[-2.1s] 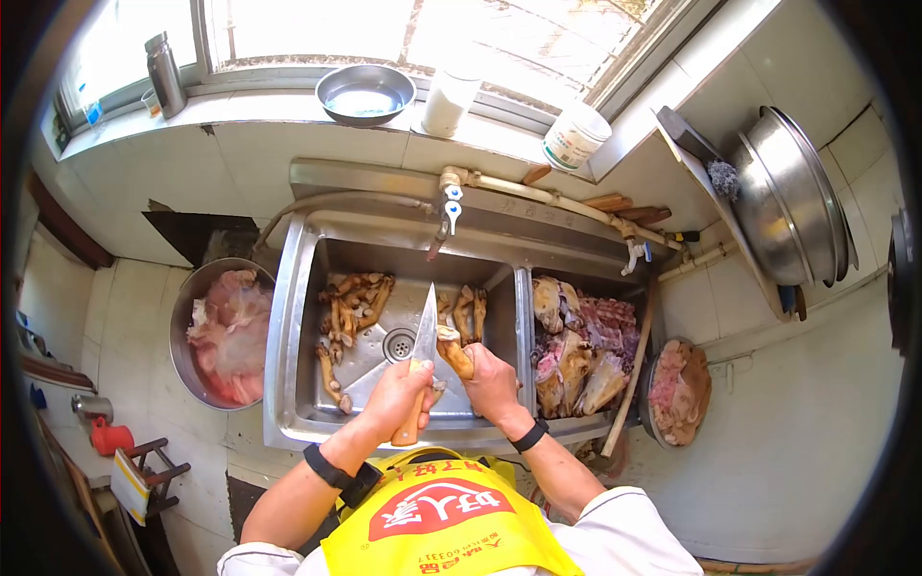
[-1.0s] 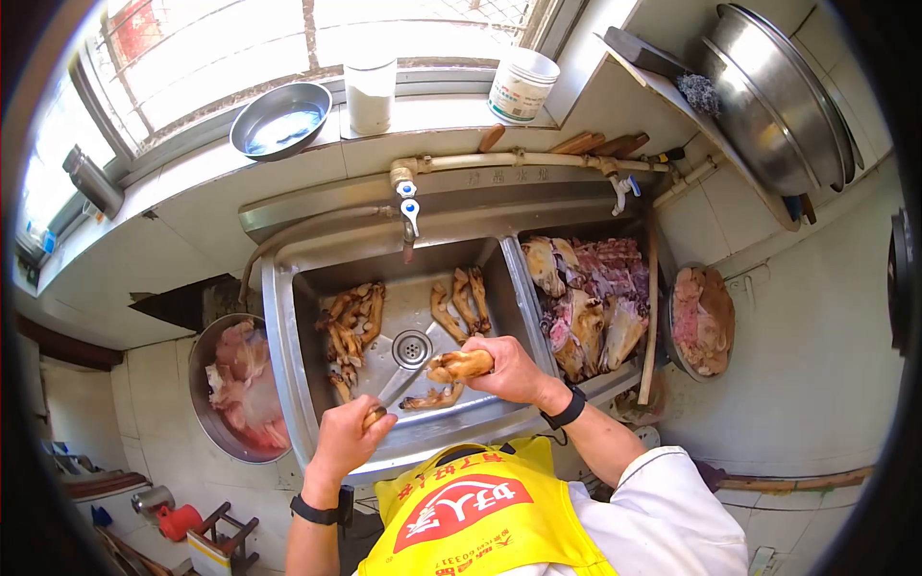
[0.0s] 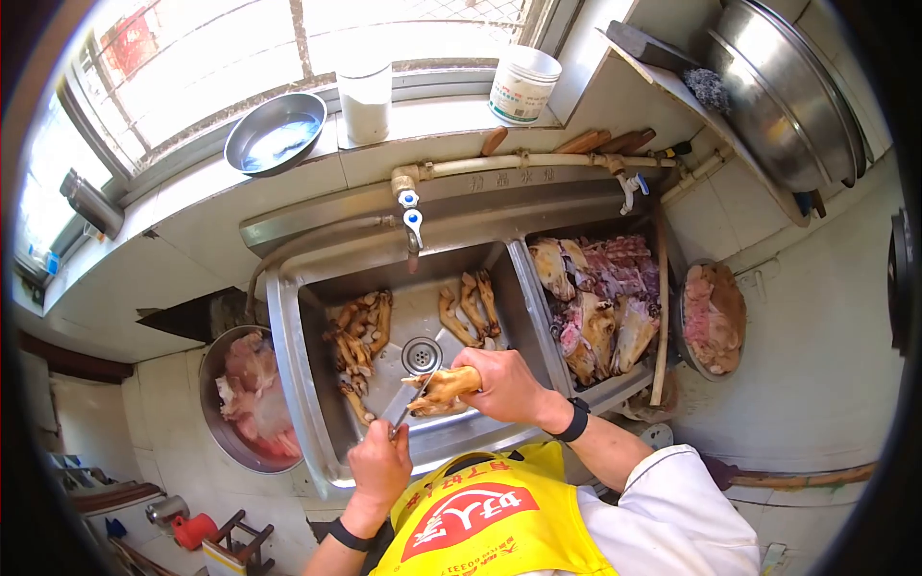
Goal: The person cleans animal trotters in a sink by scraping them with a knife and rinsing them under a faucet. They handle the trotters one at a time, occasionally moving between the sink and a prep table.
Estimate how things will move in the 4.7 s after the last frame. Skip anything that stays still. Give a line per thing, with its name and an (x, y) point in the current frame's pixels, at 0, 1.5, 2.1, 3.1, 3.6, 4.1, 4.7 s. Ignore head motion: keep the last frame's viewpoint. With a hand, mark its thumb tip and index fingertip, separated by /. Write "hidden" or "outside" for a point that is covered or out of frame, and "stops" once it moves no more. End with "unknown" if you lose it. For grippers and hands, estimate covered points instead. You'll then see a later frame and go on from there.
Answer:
wooden-handled knife: (399, 405) (400, 383) (420, 381) (420, 369) (380, 360) (406, 358) (405, 311)
golden-brown animal trotter: (457, 382) (449, 362) (456, 381) (450, 384) (458, 379) (433, 254) (399, 232)
left hand: (405, 430)/(390, 431) (403, 400)/(388, 402) (430, 420)/(438, 417) (433, 396)/(424, 404) (396, 384)/(391, 387) (404, 397)/(396, 393) (392, 339)/(389, 335)
right hand: (458, 389)/(460, 372) (439, 378)/(446, 359) (449, 404)/(446, 399) (443, 385)/(449, 410) (467, 357)/(455, 395) (431, 276)/(438, 262) (419, 230)/(406, 206)

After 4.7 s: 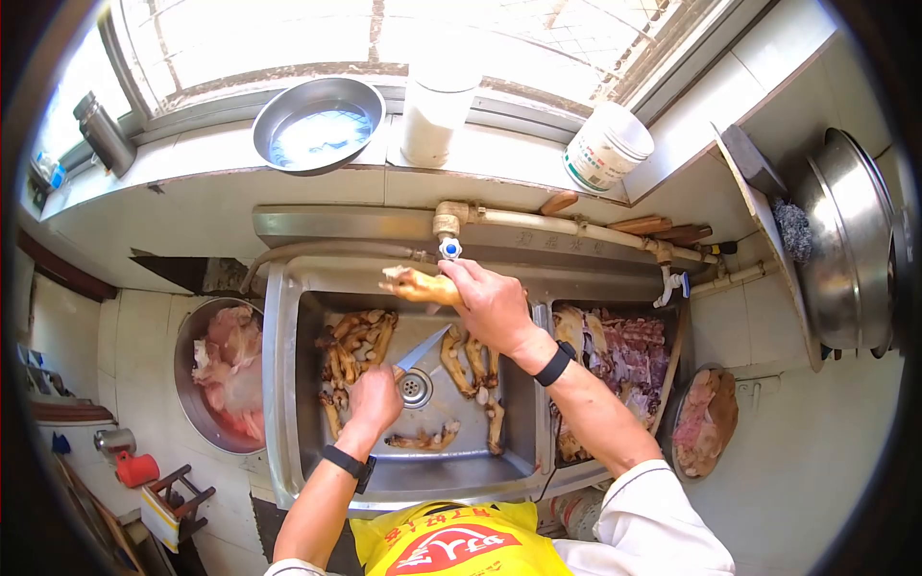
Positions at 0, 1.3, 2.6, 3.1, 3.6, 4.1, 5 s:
wooden-handled knife: (412, 357) (408, 349) (374, 342) (401, 370) (414, 375) (414, 375) (421, 365)
golden-brown animal trotter: (434, 289) (436, 339) (426, 345) (451, 344) (440, 352) (441, 352) (450, 339)
left hand: (391, 383)/(388, 377) (409, 372)/(414, 385) (374, 363)/(361, 365) (400, 391)/(395, 401) (413, 392)/(414, 409) (413, 391)/(415, 410) (424, 382)/(424, 400)
right hand: (456, 292)/(450, 263) (444, 352)/(444, 340) (446, 354)/(440, 345) (448, 340)/(443, 351) (446, 341)/(434, 360) (445, 341)/(433, 361) (448, 342)/(445, 360)

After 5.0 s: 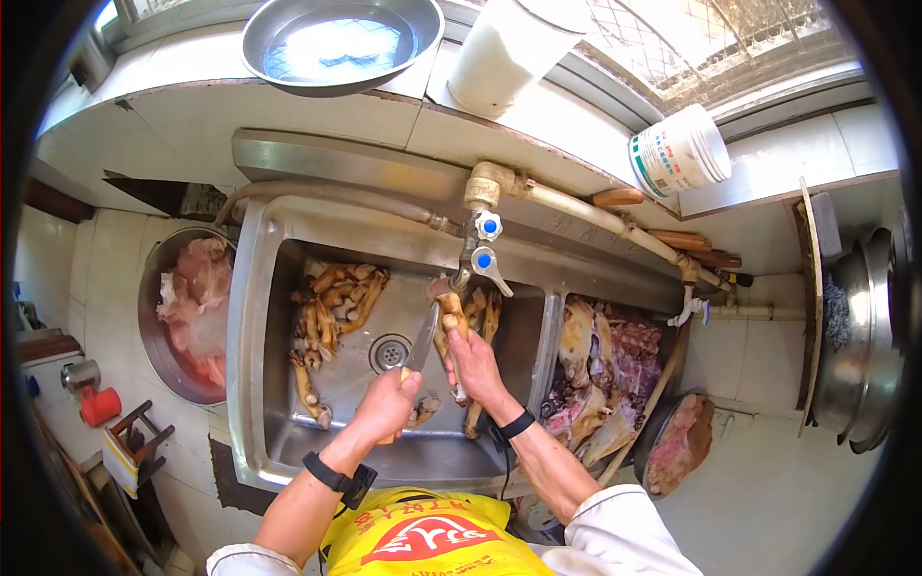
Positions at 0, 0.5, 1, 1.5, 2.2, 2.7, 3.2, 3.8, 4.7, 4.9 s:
wooden-handled knife: (418, 354) (406, 348) (410, 354) (405, 356) (411, 381) (414, 394) (405, 398) (349, 343) (361, 305) (369, 292)
golden-brown animal trotter: (455, 325) (460, 335) (464, 332) (466, 324) (464, 345) (464, 347) (446, 366) (438, 359) (417, 346) (423, 334)
left hand: (419, 377)/(416, 395) (399, 378)/(378, 376) (406, 381)/(393, 385) (397, 378)/(382, 377) (405, 410)/(398, 427) (411, 423)/(404, 441) (407, 421)/(407, 440) (349, 371)/(337, 371) (389, 333)/(391, 338) (394, 319)/(395, 325)
right hand: (453, 331)/(445, 348) (456, 341)/(450, 357) (457, 347)/(454, 361) (459, 345)/(476, 340) (463, 370)/(468, 360) (472, 366)/(473, 350) (464, 370)/(460, 361) (448, 374)/(441, 358) (429, 354)/(428, 350) (434, 343)/(430, 338)

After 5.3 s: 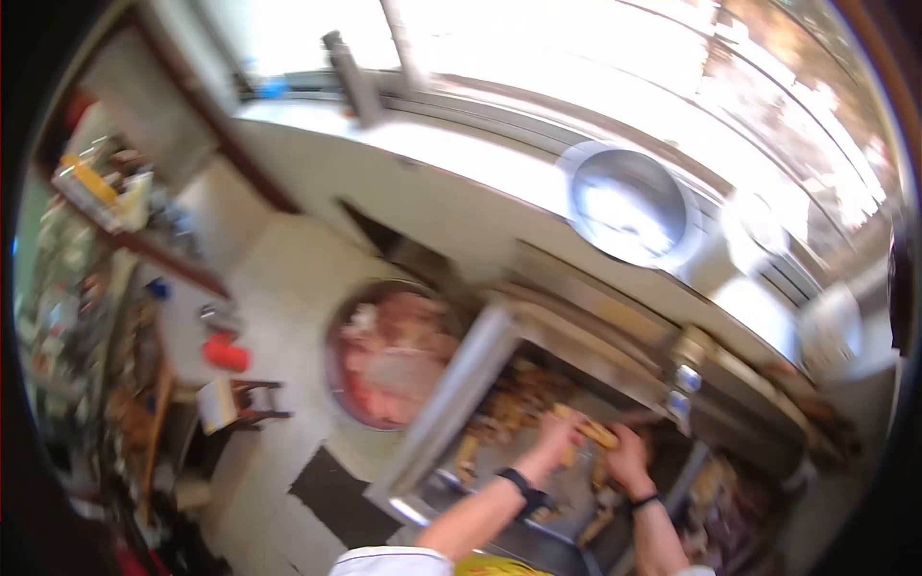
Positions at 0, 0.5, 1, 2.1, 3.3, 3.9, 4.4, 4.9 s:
wooden-handled knife: (553, 396) (543, 401) (575, 435) (577, 417) (576, 427) (580, 433) (559, 418) (581, 405)
golden-brown animal trotter: (599, 433) (610, 427) (628, 436) (592, 442) (594, 452) (595, 463) (600, 459) (612, 451)
left hand: (579, 413)/(580, 420) (562, 426)/(560, 428) (574, 457)/(561, 460) (580, 433)/(571, 446) (573, 440)/(579, 458) (577, 455)/(562, 456) (570, 449)/(565, 440) (607, 428)/(599, 417)
right hand: (609, 443)/(607, 427) (614, 442)/(612, 424) (624, 433)/(620, 426) (591, 453)/(584, 466) (593, 458)/(589, 473) (592, 463)/(585, 479) (611, 451)/(589, 468) (622, 440)/(604, 456)

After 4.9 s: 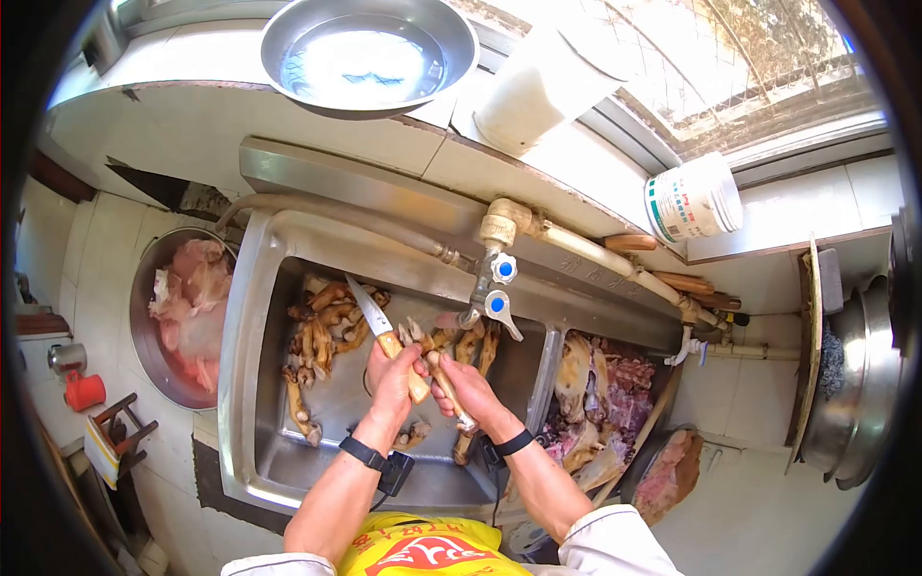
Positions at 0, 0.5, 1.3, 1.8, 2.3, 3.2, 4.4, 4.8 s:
wooden-handled knife: (379, 323) (387, 316) (381, 318) (390, 318) (363, 317) (361, 328) (402, 373) (400, 354)
golden-brown animal trotter: (438, 369) (446, 356) (436, 339) (437, 346) (427, 340) (439, 340) (435, 335) (428, 345)
left hand: (421, 345)/(407, 332) (429, 340)/(415, 325) (415, 338)/(410, 325) (419, 339)/(419, 335) (398, 330)/(402, 329) (393, 349)/(392, 348) (403, 396)/(399, 412) (399, 363)/(414, 379)
right hand: (445, 354)/(430, 377) (447, 339)/(437, 355) (452, 344)/(441, 323) (444, 355)/(436, 331) stops

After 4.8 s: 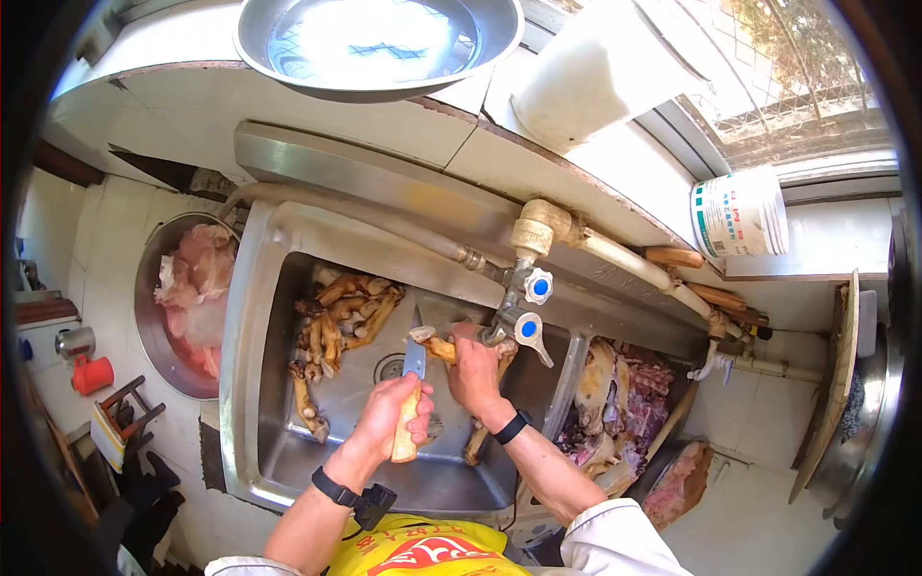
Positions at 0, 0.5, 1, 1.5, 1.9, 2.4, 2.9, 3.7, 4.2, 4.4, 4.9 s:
wooden-handled knife: (413, 364) (409, 354) (398, 357) (348, 381) (325, 428) (329, 448) (335, 437) (335, 444) (331, 450) (333, 441) (322, 435)
golden-brown animal trotter: (444, 350) (438, 348) (433, 367) (421, 410) (424, 350) (435, 324) (436, 343) (453, 360) (447, 371) (449, 371) (455, 378)
left hand: (413, 374)/(427, 392) (401, 367)/(426, 377) (388, 369)/(415, 379) (390, 426)/(377, 412) (346, 462)/(343, 458) (340, 477)/(342, 477) (347, 467)/(349, 469) (347, 474)/(350, 475) (342, 479)/(336, 471) (346, 475)/(339, 465) (347, 457)/(351, 462)
right hand: (461, 362)/(451, 334) (456, 358)/(451, 333) (448, 380)/(443, 359) (431, 418)/(421, 401) (428, 363)/(432, 368) (436, 332)/(438, 337) (438, 321)/(431, 331) (452, 340)/(446, 340) (454, 328)/(445, 337) (474, 313)/(459, 330) (467, 317)/(453, 326)

